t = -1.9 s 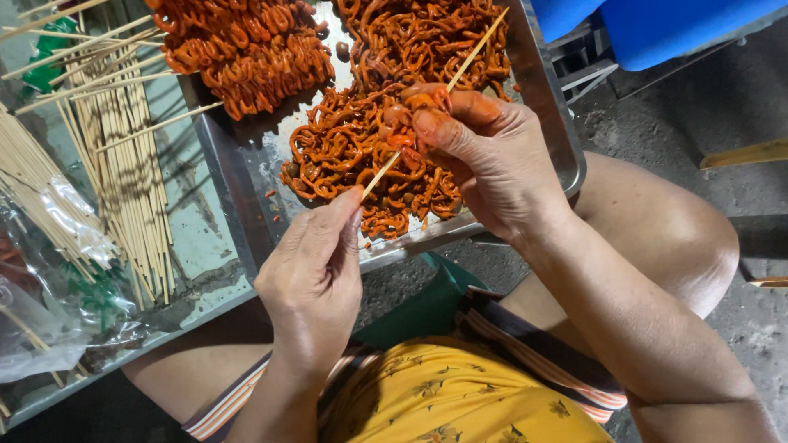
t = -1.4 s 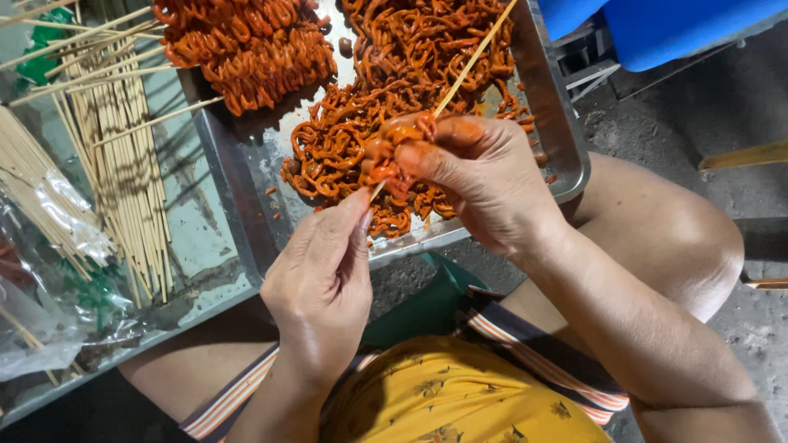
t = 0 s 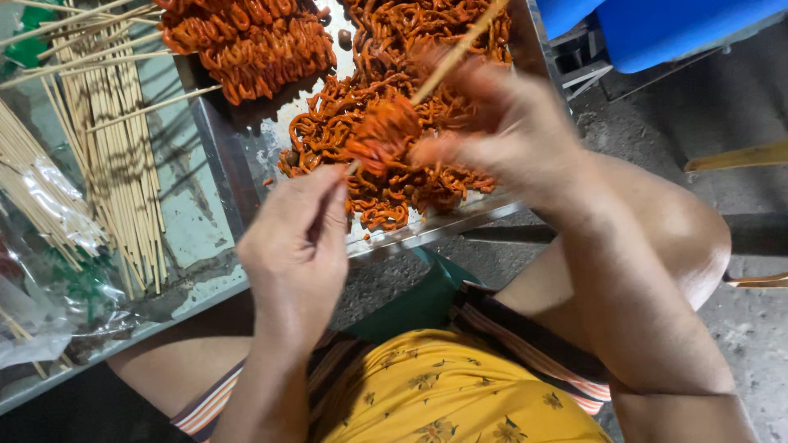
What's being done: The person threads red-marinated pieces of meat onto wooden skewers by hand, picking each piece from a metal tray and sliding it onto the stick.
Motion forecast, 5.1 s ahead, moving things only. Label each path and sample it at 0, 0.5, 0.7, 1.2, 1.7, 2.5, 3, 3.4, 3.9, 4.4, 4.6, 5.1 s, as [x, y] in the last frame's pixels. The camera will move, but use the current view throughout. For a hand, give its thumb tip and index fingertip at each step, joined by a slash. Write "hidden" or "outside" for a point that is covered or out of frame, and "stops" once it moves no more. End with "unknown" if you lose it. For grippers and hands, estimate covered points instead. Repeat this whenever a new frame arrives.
wooden skewer with red meat: [412, 103] [257, 50] [265, 46] [259, 50] [253, 57] [261, 67] [282, 66] [306, 82] [388, 140] [381, 148] [379, 152] [375, 155]
red marinated meat strand: hidden hidden hidden [433, 112] [439, 127] hidden hidden hidden hidden hidden hidden hidden
long red marinated meat strand: hidden hidden hidden hidden hidden hidden hidden [442, 92] [475, 87] [492, 81] [494, 84] [510, 71]
left hand: [340, 186]/[335, 171] [215, 159]/[208, 153] [221, 159]/[212, 149] [216, 149]/[208, 146] [215, 158]/[203, 147] [221, 156]/[213, 153] [234, 165]/[225, 161] [249, 181]/[233, 164] [303, 214]/[296, 197] [295, 227]/[283, 198] [286, 225]/[277, 202] [279, 228]/[269, 202]
right hand: [434, 147]/[428, 72] [426, 164]/[418, 138] [414, 167]/[410, 151] [478, 102]/[472, 96] [480, 121]/[477, 104] [403, 173]/[394, 158] [357, 191]/[356, 175] [478, 77]/[469, 87] [503, 69]/[482, 69] [517, 66]/[496, 64] [516, 63]/[497, 73] [538, 56]/[516, 63]

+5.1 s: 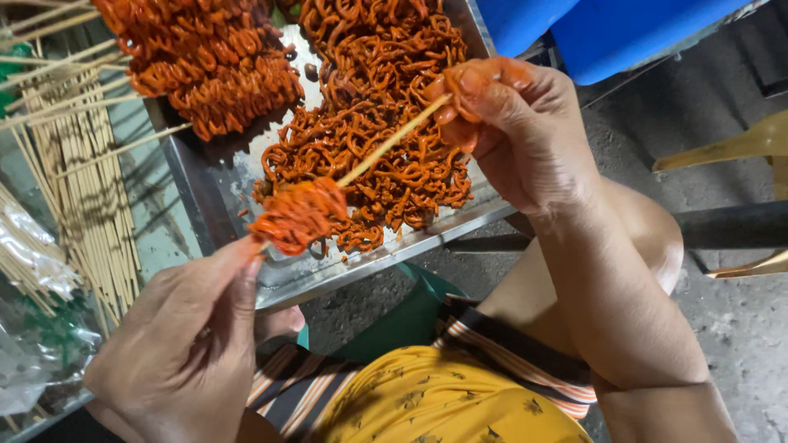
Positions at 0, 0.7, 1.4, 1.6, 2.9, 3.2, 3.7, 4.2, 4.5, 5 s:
wooden skewer with red meat: [340, 185] [344, 176] [350, 172] [330, 157] [355, 182] [342, 175] [349, 177] [342, 183] [355, 187] [354, 179]
long red marinated meat strand: [459, 98] [443, 96] [424, 102] [418, 102] [449, 104] [429, 96] [432, 106] [429, 113] [418, 136] [404, 129]
left hand: [252, 262]/[240, 239] [267, 245]/[252, 228] [271, 258]/[258, 235] [248, 245]/[232, 229] [271, 246]/[259, 227] [267, 262]/[252, 239] [264, 249]/[250, 236] [257, 252]/[243, 234] [269, 261]/[260, 239] [277, 253]/[269, 236]
right hand: [482, 84]/[464, 91] [469, 80]/[448, 76] [446, 125]/[433, 98] [445, 133]/[445, 113] [478, 96]/[460, 74] [480, 86]/[460, 75] [470, 89]/[468, 77] [470, 98]/[469, 94] [436, 131]/[432, 111] [432, 105]/[409, 132]

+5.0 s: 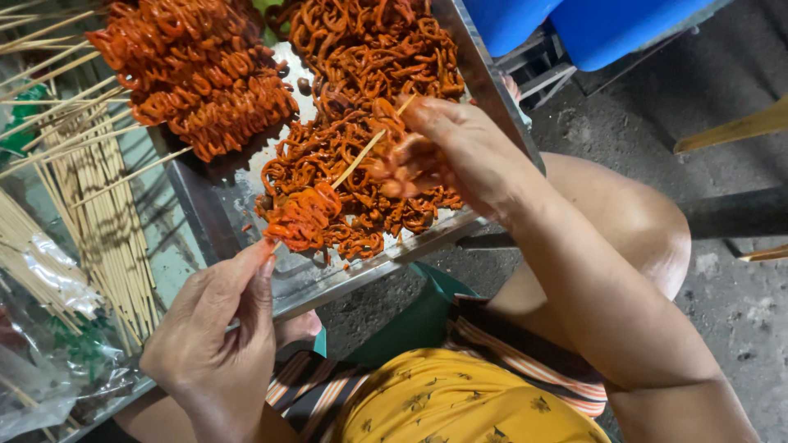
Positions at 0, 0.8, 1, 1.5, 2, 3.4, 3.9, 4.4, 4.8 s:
wooden skewer with red meat: [337, 182] [332, 178] [329, 180] [324, 184] [329, 185] [322, 182] stops
long red marinated meat strand: [390, 127] [385, 106] [385, 101] [380, 104] [383, 115] [379, 111] [377, 103] [379, 106] [371, 102]
left hand: [266, 260]/[255, 243] [263, 261]/[251, 245] [263, 261]/[248, 245] [258, 264]/[245, 245] [260, 266]/[245, 247] [247, 257]/[232, 246] [252, 258]/[238, 243] [250, 268]/[238, 248] [265, 270]/[249, 250]
right hand: [415, 101]/[397, 129] [433, 100]/[418, 80] [432, 97]/[420, 76] [425, 101]/[429, 84] [424, 100]/[412, 90] [423, 102]/[413, 78] [425, 100]/[426, 78] [425, 101]/[426, 77] [410, 113]/[407, 90]

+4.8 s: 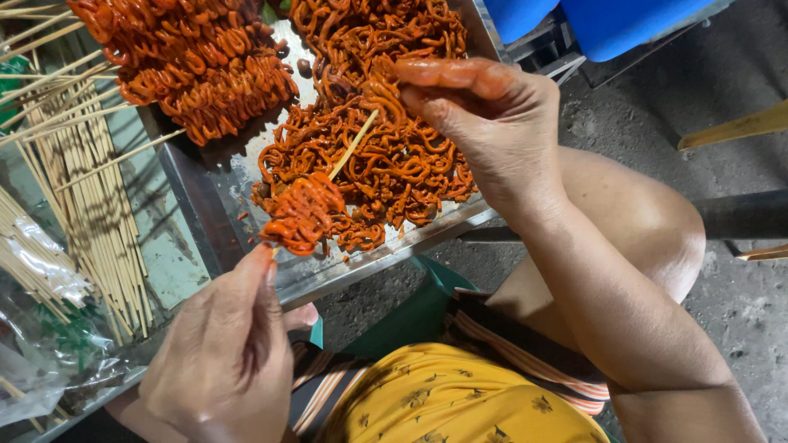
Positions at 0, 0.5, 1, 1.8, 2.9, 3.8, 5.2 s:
wooden skewer with red meat: [335, 171] [334, 163] [346, 162] [343, 168] [376, 145] [350, 122] [396, 126]
long red marinated meat strand: [385, 90] [388, 91] [399, 88] [398, 101] [367, 142] [339, 133] [385, 144]
left hand: [273, 264]/[257, 244] [274, 246]/[261, 229] [284, 247]/[270, 230] [268, 249]/[257, 225] [310, 225]/[301, 211] [305, 215]/[317, 204] [333, 220]/[327, 206]
right hand: [426, 103]/[424, 78] [441, 79]/[422, 102] [448, 77]/[436, 63] [437, 93]/[426, 77] [376, 163]/[371, 138] [436, 94]/[423, 77] [390, 151]/[383, 171]

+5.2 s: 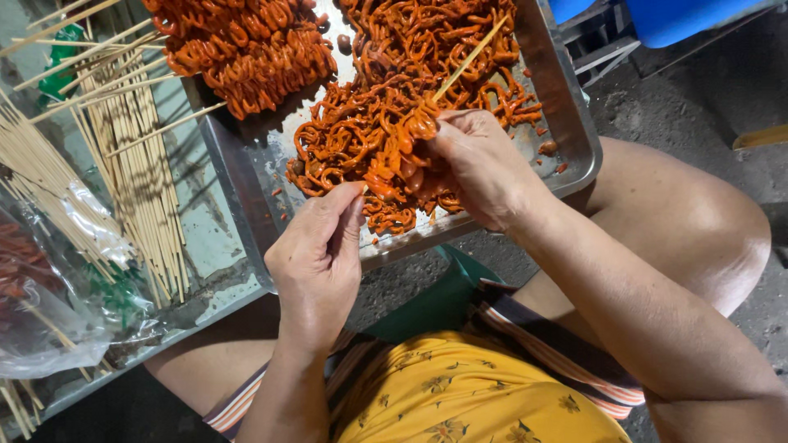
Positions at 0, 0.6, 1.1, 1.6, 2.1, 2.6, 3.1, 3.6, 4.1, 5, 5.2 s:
wooden skewer with red meat: [430, 107] [403, 98] [425, 104] [393, 97] [414, 119] [413, 121] [417, 117] [402, 132] [419, 128] [404, 127] [402, 128]
long red marinated meat strand: [417, 126] [394, 116] [415, 120] [379, 116] [405, 127] [404, 127] [405, 125] [399, 133] [411, 132] [397, 132] [395, 132]
short red marinated meat strand: hidden hidden hidden [435, 139] [483, 59] [486, 47] [492, 33] [460, 29] [476, 44] [466, 35] [461, 34]
left hand: [360, 202]/[354, 187] [346, 195]/[338, 181] [360, 202]/[353, 183] [334, 195]/[324, 180] [343, 213]/[333, 199] [339, 216]/[331, 202] [342, 217]/[331, 202] [334, 233]/[324, 218] [339, 228]/[333, 211] [334, 225]/[326, 211] [335, 224]/[326, 210]
right hand: [421, 134]/[413, 154] [406, 163]/[393, 155] [425, 147]/[427, 177] [448, 125]/[409, 112] [511, 40]/[492, 15] [516, 39]/[501, 12] [523, 32]/[514, 9] [487, 56]/[489, 27] [522, 17]/[492, 32] [505, 42]/[502, 18] [500, 48]/[502, 24]

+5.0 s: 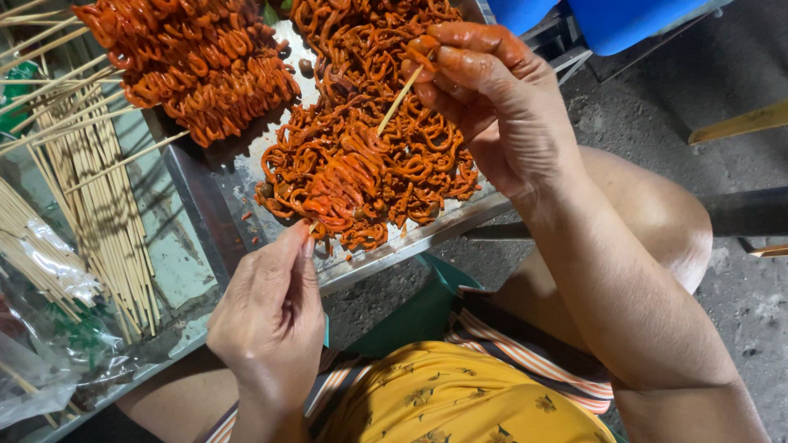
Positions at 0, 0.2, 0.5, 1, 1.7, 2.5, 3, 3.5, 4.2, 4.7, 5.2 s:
wooden skewer with red meat: [371, 143] [368, 143] [364, 145] [372, 116] [293, 94] [278, 106] [260, 94] [286, 99] [258, 103] [274, 107] [273, 108]
long red marinated meat strand: [364, 148] [362, 148] [358, 148] [358, 138] [285, 121] [272, 126] [251, 121] [277, 124] [248, 128] [264, 132] [264, 134]
short red marinated meat strand: [424, 53] [419, 52] [412, 53] [369, 114] [293, 96] [280, 102] [262, 87] [288, 94] [261, 90] [277, 96] [276, 98]
red marinated meat strand: hidden hidden hidden hidden hidden hidden hidden hidden [387, 86] [415, 115] [446, 117]
left hand: [308, 241]/[297, 228] [308, 241]/[297, 227] [303, 245]/[294, 229] [310, 223]/[302, 207] [245, 207]/[235, 204] [231, 216]/[215, 205] [219, 207]/[201, 198] [238, 207]/[223, 204] [219, 211]/[199, 201] [227, 210]/[210, 203] [228, 213]/[209, 204]
right hand: [461, 59]/[456, 37] [456, 65]/[457, 42] [442, 74]/[439, 45] [408, 126]/[394, 100] [467, 20]/[461, 7] [395, 196]/[348, 144] [462, 112]/[435, 84] [361, 174]/[333, 157] [434, 85]/[431, 66] [424, 114]/[426, 105] [411, 139]/[413, 117]

